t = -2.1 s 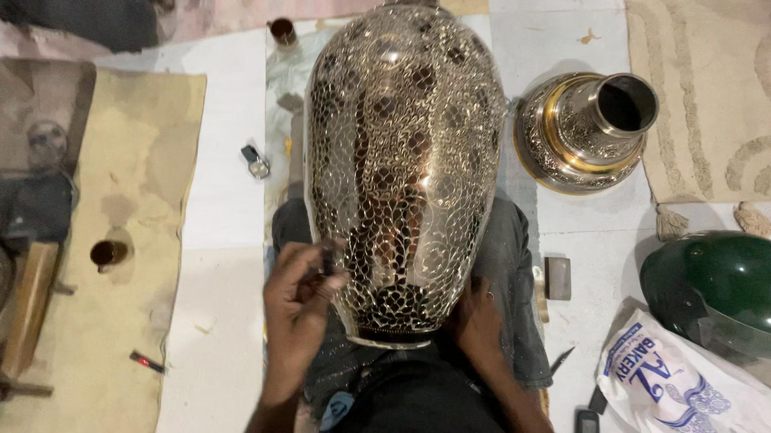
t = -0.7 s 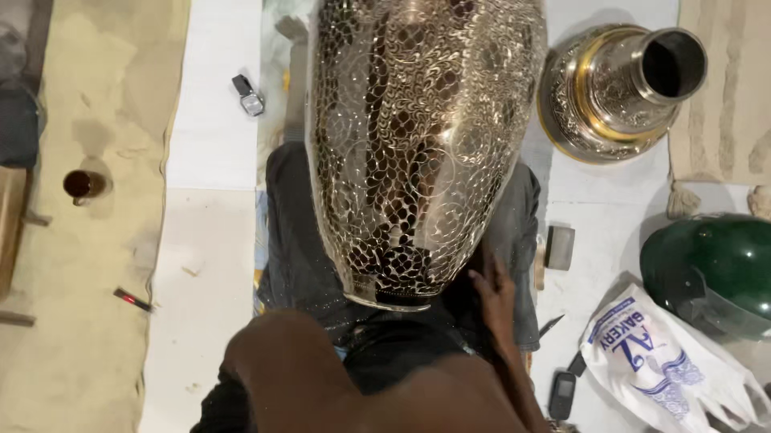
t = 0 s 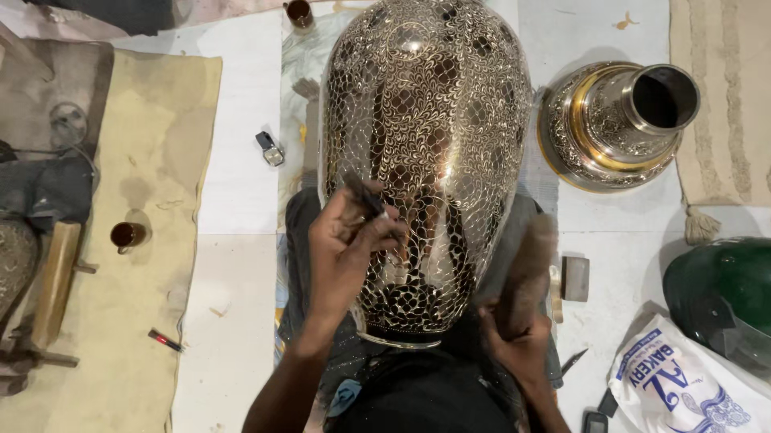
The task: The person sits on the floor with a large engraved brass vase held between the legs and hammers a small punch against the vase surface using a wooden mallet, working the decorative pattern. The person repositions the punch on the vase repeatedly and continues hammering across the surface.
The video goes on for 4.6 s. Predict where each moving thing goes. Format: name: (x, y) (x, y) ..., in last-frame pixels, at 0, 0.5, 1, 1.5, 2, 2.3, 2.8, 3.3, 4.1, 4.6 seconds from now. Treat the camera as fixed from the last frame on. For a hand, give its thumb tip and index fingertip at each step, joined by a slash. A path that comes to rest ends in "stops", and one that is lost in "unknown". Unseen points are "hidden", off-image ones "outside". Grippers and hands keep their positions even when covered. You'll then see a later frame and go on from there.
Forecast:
long wooden mallet stick: (528, 277) (512, 266) (468, 225) (428, 219) (408, 227) (378, 213) (394, 222) (391, 226) (571, 164) (535, 242)
small dark metal punch: (371, 202) (362, 234) (389, 256) (406, 258) (399, 262) (398, 259) (401, 261) (400, 261) (307, 252) (379, 236)
left hand: (391, 216)/(382, 184) (379, 257)/(374, 212) (383, 268)/(392, 236) (393, 263)/(402, 245) (390, 262)/(399, 249) (387, 269)/(396, 243) (387, 268)/(394, 244) (388, 265)/(396, 246) (331, 273)/(316, 241) (386, 260)/(385, 226)
right hand: (482, 314)/(487, 304) (482, 324)/(491, 318) (502, 304)/(510, 281) (508, 271)/(503, 235) (535, 259)/(528, 243) (502, 266)/(494, 238) (517, 260)/(512, 226) (506, 262)/(508, 234) (517, 243)/(531, 228) (501, 324)/(517, 306)

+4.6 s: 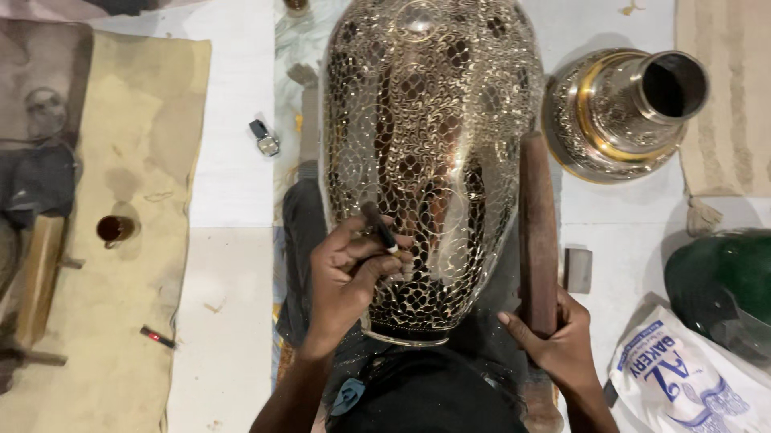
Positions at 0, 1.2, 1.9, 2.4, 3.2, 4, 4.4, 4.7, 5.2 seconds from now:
long wooden mallet stick: (538, 235) (457, 137) (483, 67) (443, 69) (444, 109) (488, 119) (459, 150) (507, 118) (562, 99)
small dark metal punch: (382, 230) (424, 182) (423, 176) (422, 176) (424, 176) (439, 185) (435, 191) (440, 186) (443, 186)
left hand: (389, 255)/(388, 219) (402, 195)/(427, 155) (391, 204)/(421, 159) (386, 208)/(417, 159) (385, 201)/(420, 162) (392, 192)/(441, 164) (387, 193)/(441, 171) stops
right hand: (505, 317)/(520, 300) (544, 205)/(542, 175) (524, 191)/(533, 169) (527, 195)/(527, 171) (524, 211)/(523, 182) (506, 224)/(518, 201) (522, 220)/(526, 201) stops

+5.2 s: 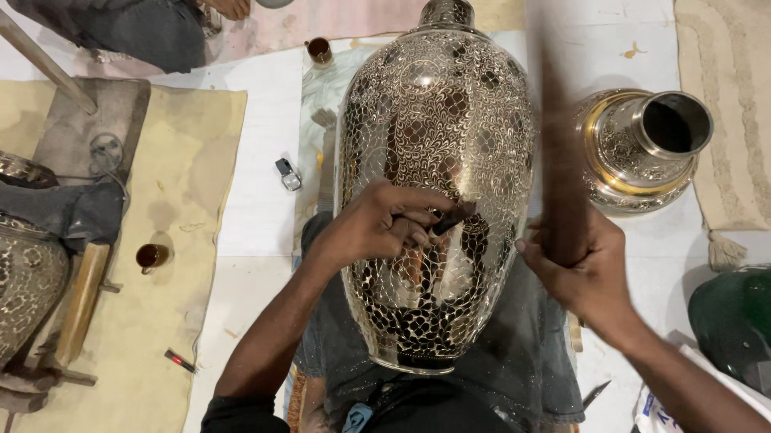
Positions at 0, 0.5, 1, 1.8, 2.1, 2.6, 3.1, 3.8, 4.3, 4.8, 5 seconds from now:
long wooden mallet stick: (559, 138) (560, 141) (492, 188) (580, 273) (588, 277) (557, 227) (478, 207) (398, 288) (371, 318) (345, 316) (303, 302)
small dark metal punch: (451, 219) (453, 220) (455, 221) (376, 282) (288, 277) (324, 281) (409, 266) (396, 320) (388, 335) (382, 348) (383, 337)
left hand: (398, 223)/(447, 204) (395, 231)/(447, 207) (411, 230)/(453, 208) (394, 271)/(367, 265) (297, 255)/(299, 261) (335, 293)/(329, 270) (409, 286)/(414, 252) (398, 321)/(398, 308) (405, 328)/(402, 319) (393, 335)/(388, 309) (387, 339)/(378, 309)
right hand: (523, 248)/(534, 231) (532, 263)/(540, 242) (534, 263)/(545, 248) (530, 321)/(544, 309) (535, 324)/(549, 313) (520, 325)/(539, 310) (513, 315)/(522, 297) (525, 334)/(491, 275) (506, 333)/(468, 292) (458, 323)/(448, 293) (451, 326)/(442, 292)

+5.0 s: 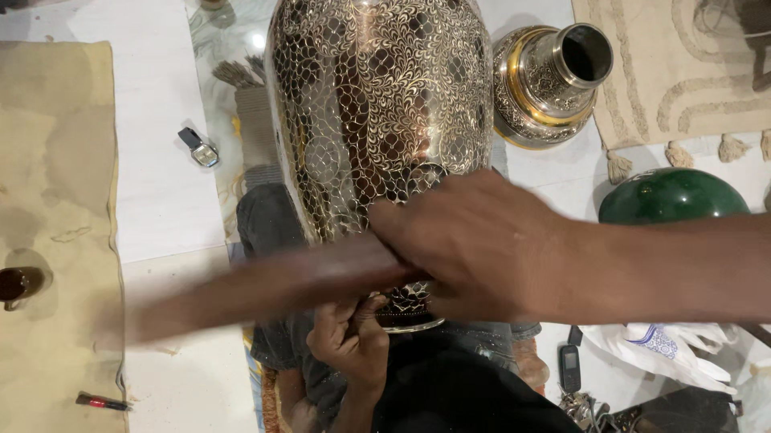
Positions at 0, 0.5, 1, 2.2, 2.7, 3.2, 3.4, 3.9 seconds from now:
long wooden mallet stick: (277, 286) (254, 288) (326, 290) (254, 306) (312, 246) (383, 260) (389, 275) (376, 268)
small dark metal punch: (359, 306) (359, 302) hidden hidden (378, 293) (384, 292) hidden hidden
left hand: (363, 307)/(349, 278) (364, 296)/(356, 284) (365, 298)/(364, 288) (366, 302)/(370, 293) (375, 292)/(381, 287) (379, 291)/(387, 281) (382, 284)/(389, 281) (381, 291)/(390, 269)
right hand: (449, 272)/(430, 240) (437, 270)/(412, 237) (439, 265)/(433, 243) (454, 281)/(418, 250) (459, 296)/(444, 265) (504, 289)/(473, 245) (544, 274)/(507, 255) (515, 271)/(494, 252)

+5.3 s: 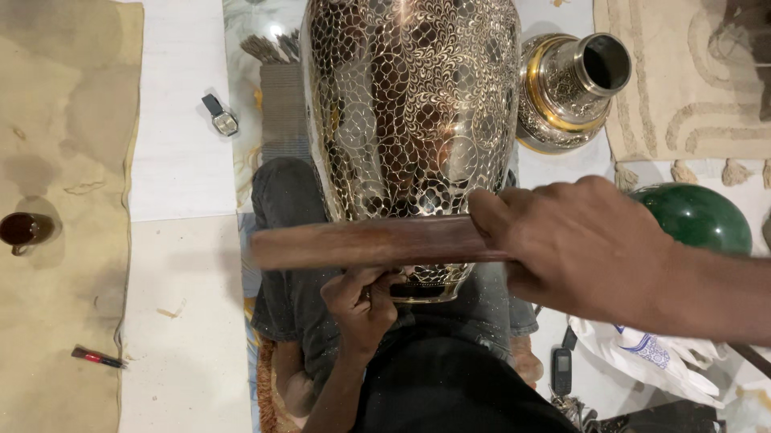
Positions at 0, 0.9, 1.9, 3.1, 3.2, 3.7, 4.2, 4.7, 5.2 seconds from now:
long wooden mallet stick: (379, 243) (380, 243) (380, 249) (409, 234) (411, 242) (426, 239) (429, 240) (457, 244) (470, 230)
small dark metal punch: hidden hidden hidden hidden hidden hidden hidden (403, 263) (421, 255)
left hand: (388, 266)/(396, 260) (381, 267)/(394, 258) (383, 260)/(396, 252) (375, 266)/(404, 247) (383, 256)/(403, 246) (377, 265)/(407, 254) (379, 269)/(402, 258) (386, 271)/(413, 250) (384, 268)/(416, 246)
right hand: (534, 251)/(510, 234) (520, 257)/(496, 238) (508, 267)/(487, 230) (519, 275)/(509, 239) (523, 276)/(517, 236) (525, 283)/(515, 239) (522, 288)/(524, 256) (521, 285)/(527, 258) (534, 288)/(529, 251)

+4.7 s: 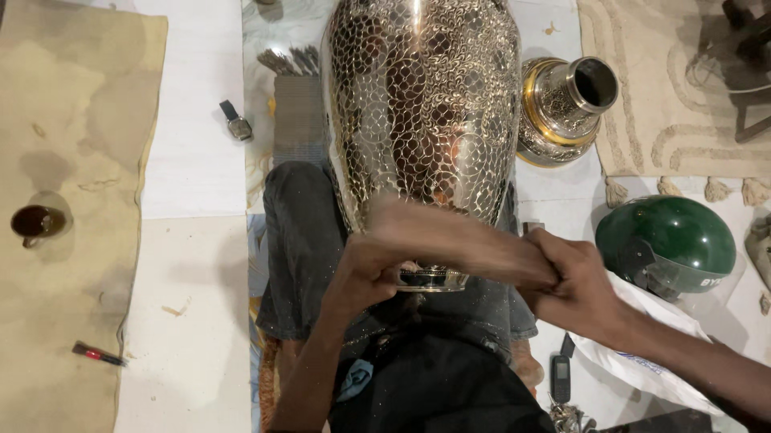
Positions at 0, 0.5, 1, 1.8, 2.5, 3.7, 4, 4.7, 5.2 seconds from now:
long wooden mallet stick: (460, 244) (474, 230) (428, 247) (421, 256) (444, 253) (496, 178) (413, 222) (346, 189) (380, 227)
small dark metal punch: (407, 263) (425, 256) hidden hidden hidden (386, 240) (390, 251) stops
left hand: (390, 272)/(417, 251) (388, 269)/(420, 247) (392, 255)/(403, 255) (386, 271)/(397, 264) (391, 283)/(391, 257) (397, 252)/(392, 226) (380, 250)/(387, 236) (386, 251)/(390, 236) (385, 249)/(401, 241)
right hand: (522, 283)/(528, 256) (535, 285)/(530, 250) (527, 282)/(519, 248) (526, 288)/(514, 245) (517, 286)/(521, 259) (494, 287)/(496, 256) (503, 286)/(483, 235) (500, 242)/(475, 221) (517, 240)/(485, 226)

